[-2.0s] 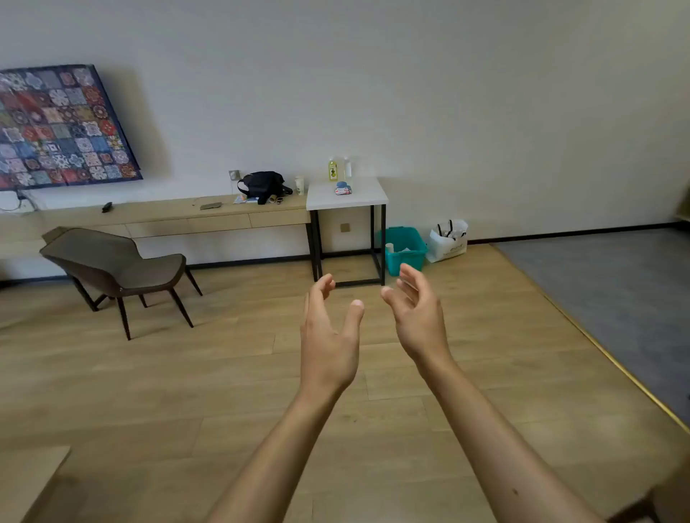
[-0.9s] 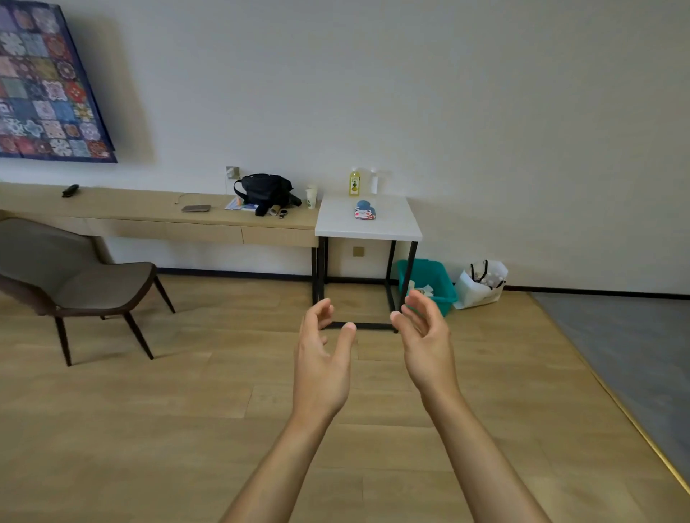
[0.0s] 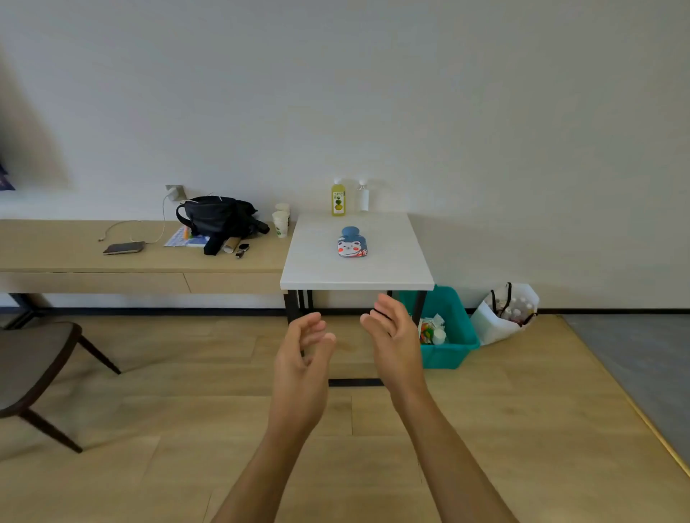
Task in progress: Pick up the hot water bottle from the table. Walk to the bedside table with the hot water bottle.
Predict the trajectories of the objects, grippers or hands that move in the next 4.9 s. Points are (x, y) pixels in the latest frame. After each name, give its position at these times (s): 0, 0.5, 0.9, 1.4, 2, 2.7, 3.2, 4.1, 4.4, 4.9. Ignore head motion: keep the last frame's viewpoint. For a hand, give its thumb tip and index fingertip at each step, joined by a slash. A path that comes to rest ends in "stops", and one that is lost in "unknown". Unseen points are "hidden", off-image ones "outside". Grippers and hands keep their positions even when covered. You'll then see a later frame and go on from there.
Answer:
blue hot water bottle with bear print: (351, 244) (351, 244) (351, 244) (349, 241) (344, 246) (239, 245) (121, 304) outside outside hidden
left hand: (327, 334)/(325, 315) (327, 228)/(327, 222) (323, 205)/(322, 203) (331, 200)/(331, 199) (309, 207)/(310, 206) (222, 240)/(223, 238) (116, 309)/(111, 304) outside unknown
right hand: (363, 315)/(379, 293) (344, 226)/(354, 219) (340, 209)/(345, 206) (348, 235)/(360, 230) (346, 239)/(354, 233) (239, 234)/(234, 225) (123, 290)/(103, 278) outside unknown

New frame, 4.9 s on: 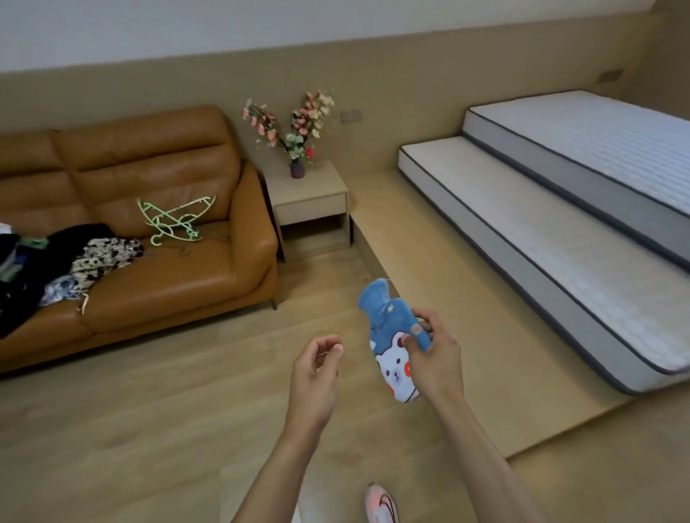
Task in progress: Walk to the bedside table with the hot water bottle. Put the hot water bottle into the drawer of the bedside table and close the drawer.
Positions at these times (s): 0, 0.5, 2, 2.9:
blue hot water bottle with bear print: (395, 341) (341, 208) (305, 139) (306, 181)
left hand: (338, 348)/(345, 343) (303, 218)/(307, 216) (290, 129)/(289, 136) (295, 180)/(293, 184)
right hand: (407, 339)/(405, 315) (348, 206)/(349, 192) (311, 136)/(309, 134) (314, 177)/(318, 177)

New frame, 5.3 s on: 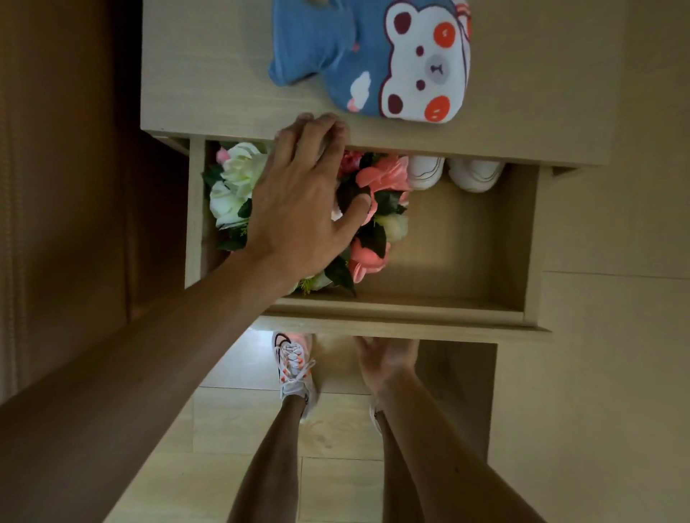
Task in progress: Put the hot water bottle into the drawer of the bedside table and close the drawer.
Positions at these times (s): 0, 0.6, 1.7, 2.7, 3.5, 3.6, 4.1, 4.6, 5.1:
blue hot water bottle with bear print: (377, 56) (383, 44) (486, 257) (440, 243) (447, 253) (447, 253) (447, 253) hidden hidden
light wooden drawer: (372, 313) (363, 309) (363, 309) (363, 309) (365, 311) (364, 309) (368, 229) (373, 170) (369, 170)
left hand: (369, 192)/(336, 124) (317, 62)/(282, 18) (442, 252)/(438, 238) (446, 279)/(422, 245) (316, 337)/(303, 323) (304, 328)/(311, 324) (274, 231)/(297, 232) (253, 125)/(287, 160) (242, 111)/(289, 146)
right hand: (396, 308)/(378, 299) (433, 85)/(451, 63) (501, 281)/(532, 231) (452, 287)/(452, 225) (405, 361)/(412, 329) (408, 349)/(409, 327) (423, 265)/(437, 248) (441, 178)/(440, 173) (443, 146)/(442, 157)

